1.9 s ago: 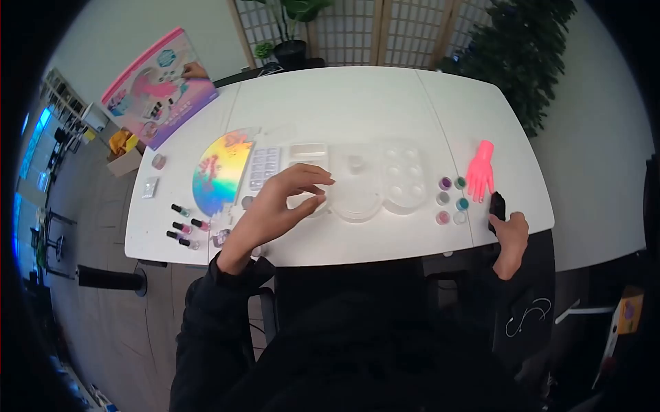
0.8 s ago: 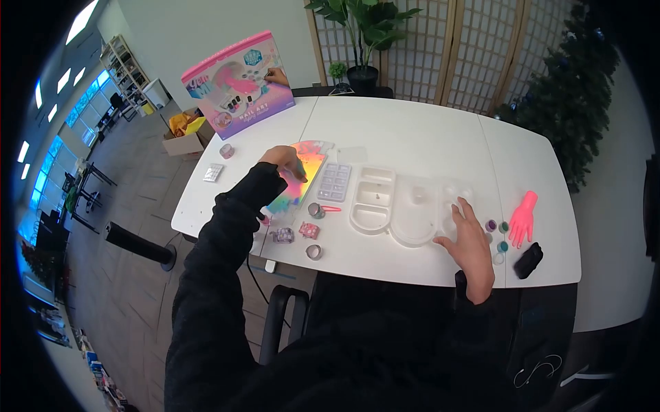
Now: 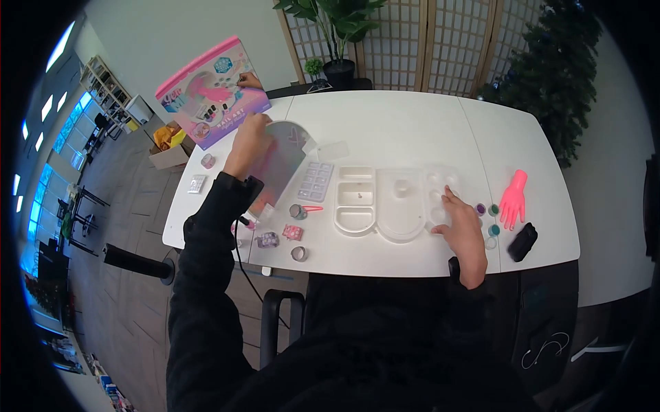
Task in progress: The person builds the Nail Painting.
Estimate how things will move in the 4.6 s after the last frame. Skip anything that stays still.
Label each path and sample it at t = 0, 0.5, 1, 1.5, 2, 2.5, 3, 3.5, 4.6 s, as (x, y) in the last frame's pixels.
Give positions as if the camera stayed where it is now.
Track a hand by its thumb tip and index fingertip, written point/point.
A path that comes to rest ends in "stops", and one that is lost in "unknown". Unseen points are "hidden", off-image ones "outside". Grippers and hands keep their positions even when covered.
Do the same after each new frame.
holographic semicircular backdrop: (280, 163) (399, 133) (416, 150) (408, 151) (401, 148) (402, 149) (415, 155) stops
pink practice hand: (514, 199) (514, 199) (514, 199) (514, 199) (514, 199) (514, 199) (514, 199) (511, 197) (474, 174)
left hand: (269, 131)/(267, 119) (393, 110)/(406, 94) (420, 128)/(436, 120) (425, 136)/(436, 120) (377, 157)/(371, 140) (375, 156)/(375, 138) (422, 142)/(426, 131) (422, 136)/(437, 116) (419, 173)/(417, 163)
right hand: (436, 228)/(445, 195) (437, 230)/(446, 198) (437, 230)/(444, 199) (437, 230)/(445, 200) (438, 229)/(447, 199) (439, 229)/(447, 198) (437, 228)/(449, 193) (500, 194)/(511, 184) (462, 202)/(473, 180)

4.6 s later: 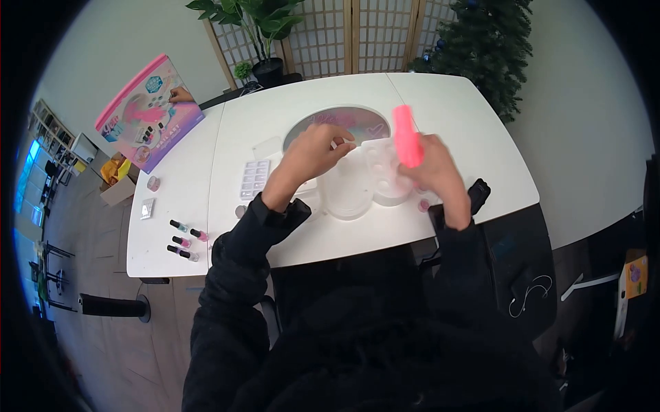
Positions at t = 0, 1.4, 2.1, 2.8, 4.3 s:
pink practice hand: (407, 139) (326, 170) (347, 161) stops
clear case of false nails: (255, 178) (255, 178) (255, 178) (235, 190) (239, 192)
left hand: (350, 148)/(348, 140) (304, 151)/(304, 151) (271, 162)/(268, 140) (241, 194)/(255, 166) (248, 184)/(236, 167)
right hand: (400, 168)/(407, 145) (335, 196)/(354, 163) (348, 183)/(376, 174) (352, 185)/(379, 174) (355, 184)/(379, 170)

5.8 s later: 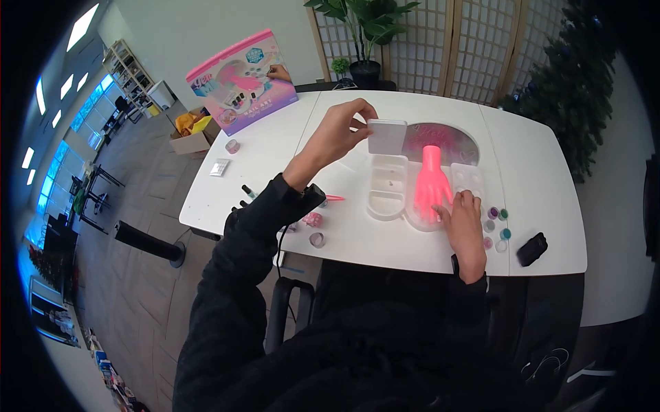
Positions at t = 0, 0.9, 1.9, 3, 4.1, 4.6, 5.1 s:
small round jar of gems: (319, 200) (319, 200) (319, 200) (329, 188) (393, 183) stops
small round clear jar: (318, 240) (318, 240) (318, 240) (318, 240) (318, 240) (341, 202) (377, 179)
left hand: (369, 128)/(371, 116) (373, 137)/(375, 129) (328, 180)/(335, 157) (331, 191)/(332, 181) (315, 245)/(320, 221) (339, 205)/(345, 192) (379, 180)/(380, 170)

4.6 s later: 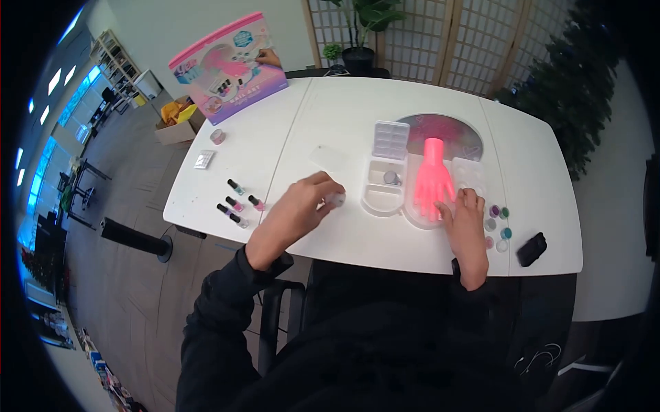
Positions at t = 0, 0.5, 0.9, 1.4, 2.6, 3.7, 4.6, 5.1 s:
small round clear jar: (335, 199) (375, 172) (374, 173) hidden hidden (379, 176) stops
purple patterned sticker roll: (279, 221) (279, 221) (279, 221) (279, 221) (279, 221) (279, 221) (292, 217) (346, 209)
pink patterned sticker roll: (306, 220) (306, 220) (306, 220) (306, 220) (306, 220) (306, 220) (306, 218) (360, 214)
left hand: (333, 203)/(341, 189) (377, 175)/(378, 164) (373, 172)/(377, 167) (392, 176)/(396, 166) (397, 174)/(402, 158) (317, 184)/(326, 164) (307, 218)/(293, 211) (357, 218)/(351, 203)

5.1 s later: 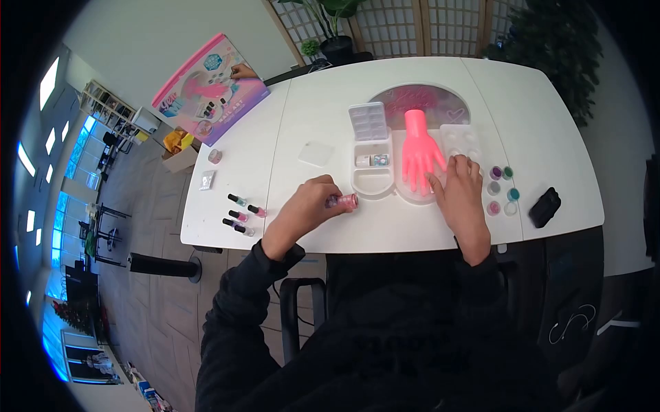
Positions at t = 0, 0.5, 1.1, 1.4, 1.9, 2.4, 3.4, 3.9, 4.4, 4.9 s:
purple patterned sticker roll: (333, 201) (320, 165) (366, 154) stops
left hand: (348, 207)/(340, 194) (325, 170)/(332, 157) (363, 154)/(367, 144) (362, 159)/(365, 149) (361, 153)/(365, 150) (361, 151)/(363, 148) (363, 153)/(366, 151) (361, 147)/(364, 146) (351, 209)/(357, 196) (356, 182)/(360, 169)

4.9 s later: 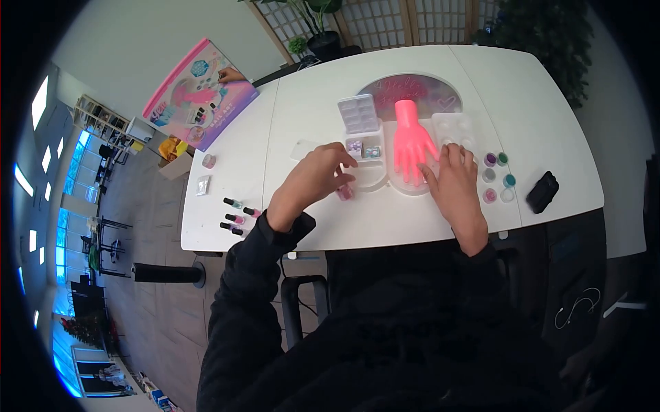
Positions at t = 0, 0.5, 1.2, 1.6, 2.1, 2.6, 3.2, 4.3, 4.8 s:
pink patterned sticker roll: (345, 191) (347, 189) (371, 142) (370, 143) (372, 144) (371, 144) (370, 144) (370, 144) hidden
clear flat plastic lid: (304, 149) (304, 149) (304, 149) (304, 149) (304, 149) (304, 149) (304, 149) (313, 155) (356, 149)
left hand: (348, 177)/(351, 164) (355, 195)/(352, 184) (377, 140)/(370, 133) (372, 143)/(371, 140) (371, 151)/(370, 148) (362, 155)/(374, 145) (360, 173)/(367, 151) (313, 167)/(317, 148) (354, 156)/(357, 129)

